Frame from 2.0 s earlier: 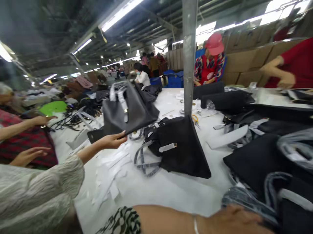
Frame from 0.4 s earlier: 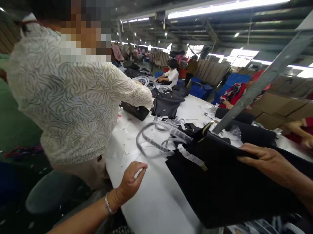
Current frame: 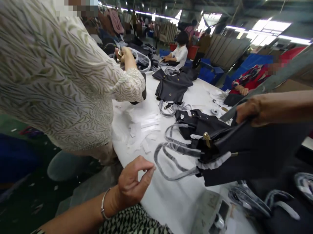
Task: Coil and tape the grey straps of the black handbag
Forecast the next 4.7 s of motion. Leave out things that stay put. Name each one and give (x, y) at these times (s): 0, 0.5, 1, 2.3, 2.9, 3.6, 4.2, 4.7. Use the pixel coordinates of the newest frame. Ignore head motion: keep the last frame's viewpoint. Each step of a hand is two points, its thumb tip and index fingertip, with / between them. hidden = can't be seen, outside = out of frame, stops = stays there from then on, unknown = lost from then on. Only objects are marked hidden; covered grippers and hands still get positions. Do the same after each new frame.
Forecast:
black handbag with grey wrapped handles: (247, 150) (206, 142) (197, 143) (193, 146) (196, 146) stops
left hand: (151, 172)/(154, 167) (162, 171)/(165, 168) (164, 171)/(165, 171) (167, 196)/(162, 193) (153, 169)/(152, 176) (168, 164)/(166, 165) (161, 162)/(161, 157) (151, 206)/(158, 207)
right hand: (234, 124)/(231, 139) (192, 160)/(189, 156) (185, 173)/(186, 174) (187, 177)/(183, 176) (185, 194)/(184, 196) (182, 205)/(181, 210) (174, 205)/(173, 208) (177, 200)/(181, 190)

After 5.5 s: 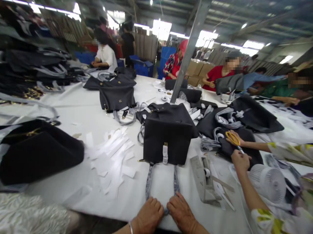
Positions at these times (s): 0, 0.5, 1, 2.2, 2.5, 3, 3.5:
coiled grey strap: (166, 100) (166, 100) (166, 100) (160, 100) (156, 93) (168, 113) (172, 137)
translucent white wrapping strip: hidden hidden hidden (158, 102) (159, 91) (160, 128) (161, 165)

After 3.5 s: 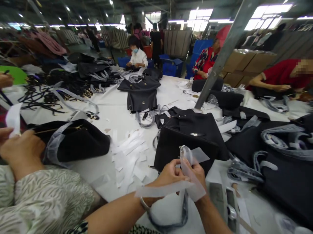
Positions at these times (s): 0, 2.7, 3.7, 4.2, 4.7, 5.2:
coiled grey strap: (185, 158) (152, 144) (172, 205) (168, 223) (169, 227) (168, 226)
translucent white wrapping strip: (166, 189) (199, 109) hidden hidden hidden hidden
left hand: (193, 183)/(187, 167) (146, 143)/(147, 143) (165, 214)/(176, 212) (164, 233)/(172, 223) outside/(171, 233) (161, 227)/(165, 229)
right hand: (183, 162)/(181, 159) (199, 99)/(199, 101) outside outside/(177, 229) outside outside/(170, 225)

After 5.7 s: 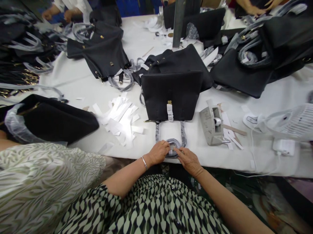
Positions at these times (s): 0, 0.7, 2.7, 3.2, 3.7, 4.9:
brown cardboard strip: (235, 130) (235, 130) (235, 130) (235, 130) (235, 130) (223, 126)
right hand: (180, 156)/(175, 149) (178, 156)/(174, 147) (181, 123)/(180, 125) unknown

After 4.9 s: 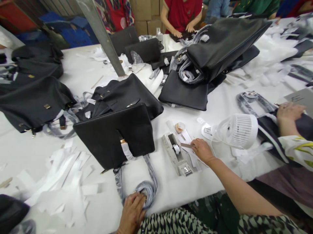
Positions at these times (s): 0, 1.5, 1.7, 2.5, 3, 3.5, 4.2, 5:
coiled grey strap: (145, 194) (142, 195) (141, 196) (143, 196) (141, 198) (140, 198) (145, 194) (142, 197)
brown cardboard strip: (187, 146) (154, 224) (152, 221) (149, 224) (148, 225) (142, 225) (146, 221) (142, 214)
left hand: (143, 205)/(146, 197) (143, 213)/(142, 200) (143, 216)/(141, 201) (144, 210)/(144, 201) (144, 209)/(139, 197) (142, 208)/(139, 193) (143, 208)/(144, 200) (140, 216)/(142, 201)
right hand: (194, 147)/(193, 147) (145, 208)/(146, 208) (146, 210)/(145, 206) (153, 203)/(151, 196) (143, 197)/(141, 198) (140, 198)/(140, 196) (143, 223)/(146, 228) (136, 213)/(141, 213)

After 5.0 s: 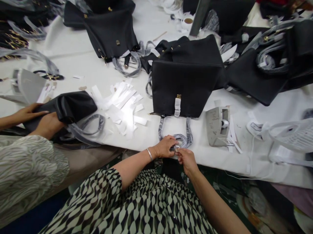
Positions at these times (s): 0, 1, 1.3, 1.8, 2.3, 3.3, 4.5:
brown cardboard strip: (177, 152) (176, 147) stops
left hand: (175, 152)/(179, 145) (177, 150)/(178, 138) (177, 150)/(178, 138) (176, 150)/(177, 142) (176, 152)/(176, 150) (175, 148)/(177, 144) (175, 149)/(178, 146)
right hand: (178, 147)/(178, 151) (181, 146)/(175, 144) (180, 142)/(177, 143) (180, 140)/(179, 144) (179, 141)/(176, 142) (178, 140)/(176, 141) (178, 139)/(176, 142)

